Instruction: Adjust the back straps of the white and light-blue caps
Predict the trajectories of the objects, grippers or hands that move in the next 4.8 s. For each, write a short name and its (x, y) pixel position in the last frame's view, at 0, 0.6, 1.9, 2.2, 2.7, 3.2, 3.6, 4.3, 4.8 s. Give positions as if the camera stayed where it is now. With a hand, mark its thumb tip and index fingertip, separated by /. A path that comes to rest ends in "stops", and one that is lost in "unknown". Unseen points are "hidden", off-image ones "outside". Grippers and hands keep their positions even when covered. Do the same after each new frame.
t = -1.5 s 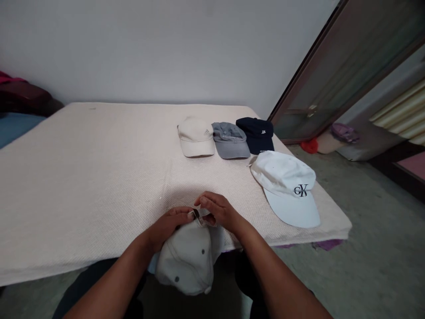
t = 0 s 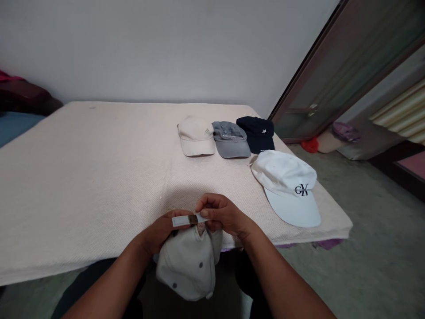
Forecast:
light-blue cap with dark polo logo: (189, 260) (188, 256) (190, 263) (190, 262) (200, 219) (229, 190) (229, 194) (221, 195) (221, 195)
left hand: (194, 222)/(197, 225) (188, 217)/(194, 217) (195, 219)/(192, 229) (190, 215)/(188, 222) (162, 178)/(176, 177) (202, 192)/(208, 192) (209, 204)/(210, 202) (107, 232)/(53, 156) unknown
right hand: (201, 213)/(199, 211) (200, 206)/(198, 213) (198, 208)/(200, 208) (200, 205)/(200, 207) (222, 195)/(221, 192) (250, 168)/(248, 158) (244, 175)/(241, 169) (179, 181)/(226, 103) unknown

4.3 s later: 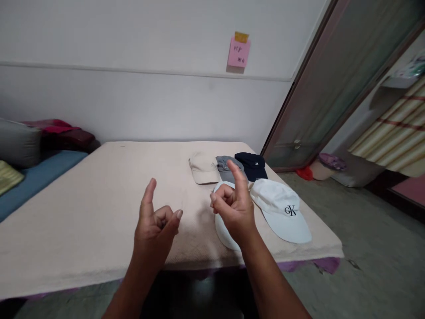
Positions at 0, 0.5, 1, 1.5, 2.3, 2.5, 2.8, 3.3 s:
light-blue cap with dark polo logo: (222, 218) (222, 218) (222, 218) (222, 218) (222, 218) (222, 218) (234, 216) (213, 248)
left hand: (183, 217)/(154, 184) (137, 238)/(98, 188) (143, 257)/(130, 283) (162, 287)/(155, 303) (186, 269)/(182, 281) (189, 267)/(185, 279) (187, 267)/(184, 280) (163, 261)/(189, 268)
right hand: (214, 194)/(230, 163) (180, 207)/(206, 160) (178, 246)/(178, 245) (208, 263)/(209, 268) (257, 252)/(255, 249) (256, 249)/(256, 247) (259, 248)/(258, 248) (256, 302)/(242, 279)

